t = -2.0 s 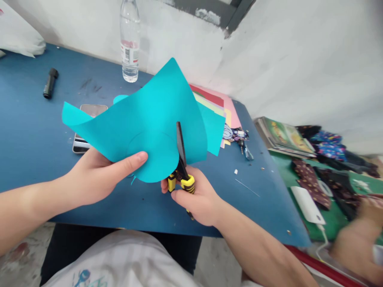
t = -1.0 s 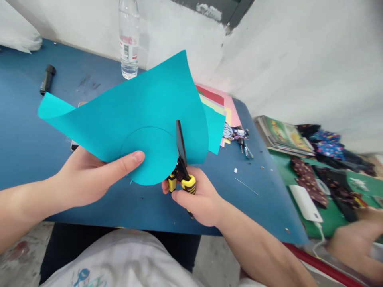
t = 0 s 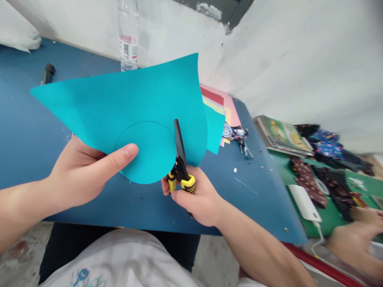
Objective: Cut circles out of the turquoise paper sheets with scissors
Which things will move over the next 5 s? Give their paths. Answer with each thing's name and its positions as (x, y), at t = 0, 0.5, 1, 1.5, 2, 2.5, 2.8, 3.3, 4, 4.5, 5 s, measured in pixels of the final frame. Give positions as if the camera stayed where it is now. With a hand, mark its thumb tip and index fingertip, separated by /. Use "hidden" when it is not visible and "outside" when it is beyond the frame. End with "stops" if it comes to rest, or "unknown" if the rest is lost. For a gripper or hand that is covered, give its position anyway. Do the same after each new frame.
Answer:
turquoise paper sheet with drawn circle: (142, 115) (141, 113) (142, 113) (145, 113) (147, 116) (144, 116) (144, 117) (142, 116) (144, 112) (145, 110) (154, 109)
yellow and black scissors: (181, 168) (181, 169) (178, 169) (178, 168) (174, 169) (171, 168) (169, 168) (169, 168) (168, 167) (173, 165) (181, 169)
left hand: (143, 151)/(142, 121) (137, 152)/(136, 127) (135, 149)/(137, 136) (144, 160)/(128, 180) (142, 163)/(130, 179) (140, 153)/(141, 165) (138, 151)/(144, 159) (140, 152)/(142, 159) unknown
right hand: (170, 200)/(167, 190) (170, 200)/(168, 191) (169, 201)/(167, 191) (169, 198)/(166, 189) (168, 198)/(165, 188) (165, 194)/(161, 184) (165, 194)/(162, 183) (165, 197)/(161, 184) (163, 196)/(161, 184) (165, 195)/(163, 185) (167, 200)/(163, 187)

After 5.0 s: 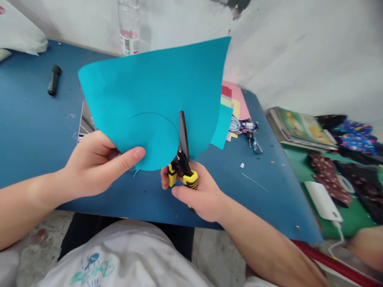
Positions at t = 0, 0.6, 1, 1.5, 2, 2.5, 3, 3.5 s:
turquoise paper sheet with drawn circle: (153, 104) (155, 96) (152, 96) (149, 99) (151, 98) (150, 99) (154, 102) (152, 105)
left hand: (152, 155)/(139, 162) (148, 154)/(139, 170) (147, 155)/(126, 175) (146, 158)/(131, 174) (146, 155)/(120, 176) (149, 156)/(127, 174) (144, 156)/(126, 172) (140, 155)/(125, 172)

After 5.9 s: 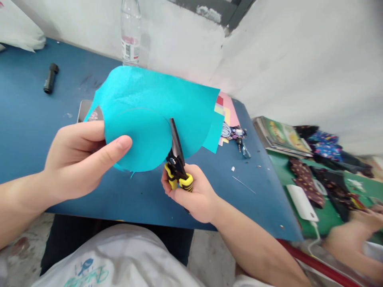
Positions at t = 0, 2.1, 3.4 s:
turquoise paper sheet with drawn circle: (154, 113) (144, 106) (146, 101)
left hand: (135, 151)/(110, 167) (142, 160)/(120, 89) (129, 157)/(115, 88)

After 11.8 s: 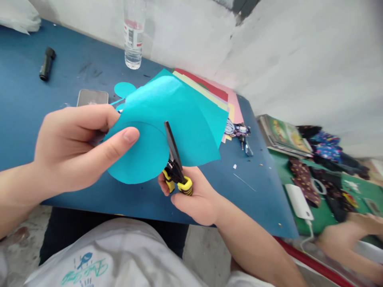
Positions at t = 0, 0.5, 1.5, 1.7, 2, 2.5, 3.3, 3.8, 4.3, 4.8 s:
turquoise paper sheet with drawn circle: (163, 128) (163, 128) (163, 127) (167, 122) (173, 118) (172, 123) (173, 125) (172, 125) (170, 127) (169, 129)
yellow and black scissors: (176, 170) (176, 170) (178, 169) (182, 166) (183, 162) (181, 162) stops
left hand: (142, 138)/(120, 153) (134, 132)/(114, 151) (142, 134)/(117, 148) (147, 148)/(122, 159) (148, 151)/(123, 170) (144, 147)/(118, 164) (140, 147)/(115, 163) (142, 146)/(120, 162) (145, 146)/(123, 164) (140, 148)/(129, 165)
right hand: (173, 200)/(170, 190) (174, 203)/(172, 191) (173, 203)/(175, 192) (172, 198)/(170, 186) (171, 194)/(167, 180) (171, 194)/(165, 179) (162, 199)/(155, 170) (163, 195)/(160, 175) (163, 195)/(162, 178) (163, 194)/(161, 178)

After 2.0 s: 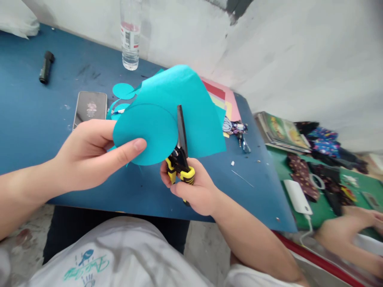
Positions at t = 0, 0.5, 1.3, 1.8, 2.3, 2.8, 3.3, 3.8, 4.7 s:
turquoise paper sheet with drawn circle: (169, 116) (168, 121) (169, 123) (169, 124) (167, 125) (166, 127) (165, 128) stops
left hand: (146, 148)/(123, 167) (142, 145)/(118, 161) (139, 145)/(115, 161) (141, 144)/(119, 160) (143, 144)/(123, 162) (139, 147)/(128, 163) (137, 148)/(124, 166) (147, 148)/(121, 167) (137, 146)/(117, 163)
right hand: (170, 191)/(166, 178) (170, 191)/(164, 176) (162, 196)/(154, 168) (162, 192)/(159, 172) (163, 191)/(161, 176) (162, 190)/(160, 176) (167, 191)/(162, 176) (167, 192)/(162, 179) (167, 193)/(160, 175)

